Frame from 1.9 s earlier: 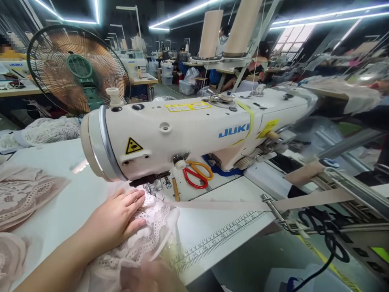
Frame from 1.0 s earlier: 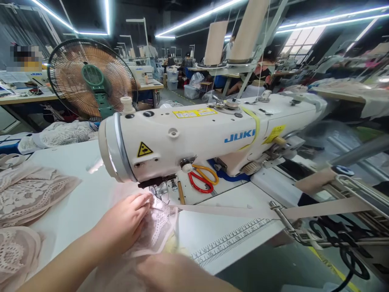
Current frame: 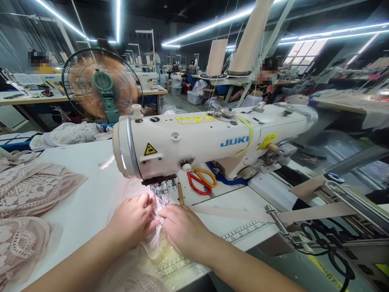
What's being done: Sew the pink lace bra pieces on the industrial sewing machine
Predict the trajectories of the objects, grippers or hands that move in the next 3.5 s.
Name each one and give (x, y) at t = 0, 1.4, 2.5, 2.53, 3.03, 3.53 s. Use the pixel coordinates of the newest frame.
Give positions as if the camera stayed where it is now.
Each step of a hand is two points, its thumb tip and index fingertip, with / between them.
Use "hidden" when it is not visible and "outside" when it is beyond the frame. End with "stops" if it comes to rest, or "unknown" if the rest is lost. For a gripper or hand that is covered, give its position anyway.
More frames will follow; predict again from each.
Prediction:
pink lace bra piece: (151, 234) (123, 225) (123, 225) (123, 225) (121, 219) (120, 216)
left hand: (156, 218)/(152, 207) (155, 218)/(153, 202) (157, 231)/(155, 209) (156, 230)/(156, 211) (151, 230)/(156, 219) (150, 228)/(154, 221)
right hand: (167, 227)/(159, 224) (161, 247)/(155, 238) (164, 249)/(152, 238) (164, 249)/(153, 238) (163, 247)/(154, 235) (164, 245)/(155, 232)

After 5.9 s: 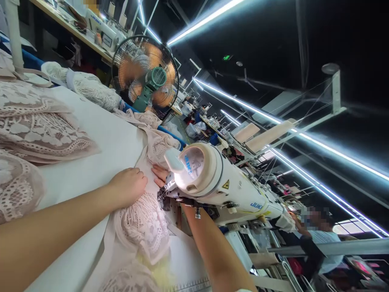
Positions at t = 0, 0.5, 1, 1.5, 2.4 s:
pink lace bra piece: (141, 221) (139, 218) (141, 224) (141, 222) (133, 241)
left hand: (141, 187)/(140, 185) (141, 184)/(139, 176) (143, 190)/(141, 187) (122, 238)/(139, 239) (153, 214)/(147, 221)

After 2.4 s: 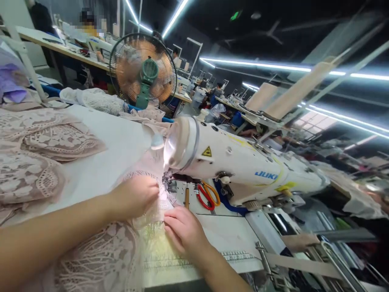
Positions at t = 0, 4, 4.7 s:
pink lace bra piece: (137, 215) hidden (144, 208)
right hand: (168, 226)/(161, 222) (200, 202)/(194, 196) (161, 240)/(154, 221)

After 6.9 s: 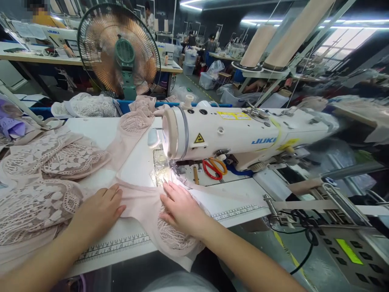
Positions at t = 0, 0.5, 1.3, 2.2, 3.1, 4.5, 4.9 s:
pink lace bra piece: (161, 221) (161, 220) (162, 222) (172, 214) (174, 215) (174, 213) (172, 213)
small dark thread snips: hidden hidden hidden hidden hidden (219, 174) (178, 189)
left hand: (122, 201)/(121, 190) (124, 179)/(128, 167) (116, 198)/(119, 187) (119, 197)/(123, 180) (167, 225)/(165, 206) (125, 198)/(130, 192) (122, 185)/(123, 168)
right hand: (161, 217)/(160, 198) (160, 218)/(159, 202) (150, 201)/(145, 187) (181, 214)/(182, 216) (197, 196)/(190, 192) (219, 178)/(218, 177) (178, 190)/(185, 196)

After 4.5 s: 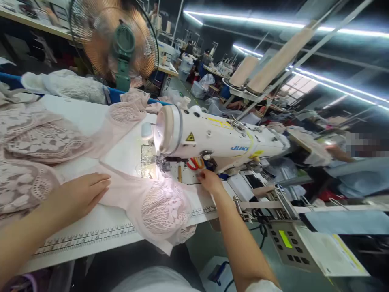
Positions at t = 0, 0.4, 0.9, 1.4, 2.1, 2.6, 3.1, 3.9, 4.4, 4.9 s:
pink lace bra piece: (155, 207) (152, 207) (140, 207) (135, 208) (137, 209) (141, 209) (142, 209) (141, 210) (142, 211) (144, 212)
small dark thread snips: (199, 174) (163, 184) (100, 159) (103, 160) (105, 162) (113, 166) (114, 165) (109, 166) (109, 166) (119, 169)
left hand: (106, 189)/(111, 184) (102, 176)/(105, 159) (94, 184)/(103, 167) (94, 185)/(105, 168) (95, 184)/(106, 166) (97, 184)/(107, 167) (103, 183)/(109, 171) (104, 189)/(110, 176) (105, 189)/(111, 175) (105, 188)/(113, 172)
right hand: (199, 178)/(198, 177) (162, 185)/(169, 190) (102, 162)/(102, 166) (106, 161)/(106, 162) (110, 167)/(109, 167) (120, 172)/(118, 172) (118, 167)/(117, 167) (112, 170)/(111, 168) (113, 170)/(112, 169) (126, 175)/(123, 177)

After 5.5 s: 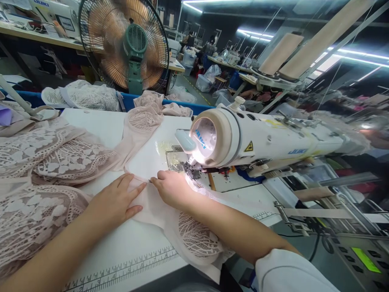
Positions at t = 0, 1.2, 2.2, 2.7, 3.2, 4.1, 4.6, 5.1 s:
pink lace bra piece: (185, 229) (174, 225) (177, 227) (175, 227) (176, 223) (176, 220) (180, 222) (182, 222)
small dark thread snips: (150, 181) (160, 180) (168, 183) (155, 180) (175, 184) (180, 182) (174, 182) (176, 185)
left hand: (138, 203)/(143, 184) (153, 204)/(153, 185) (152, 207)/(155, 186) (152, 206)/(154, 186) (151, 206)/(153, 186) (151, 202)/(153, 186) (177, 211)/(174, 192) (178, 210)/(174, 191)
right hand: (161, 185)/(156, 186) (168, 185)/(165, 187) (177, 189)/(172, 190) (164, 185)/(160, 186) (187, 190)/(181, 190) (189, 187)/(183, 187) (183, 189)/(178, 188) (187, 191)/(182, 191)

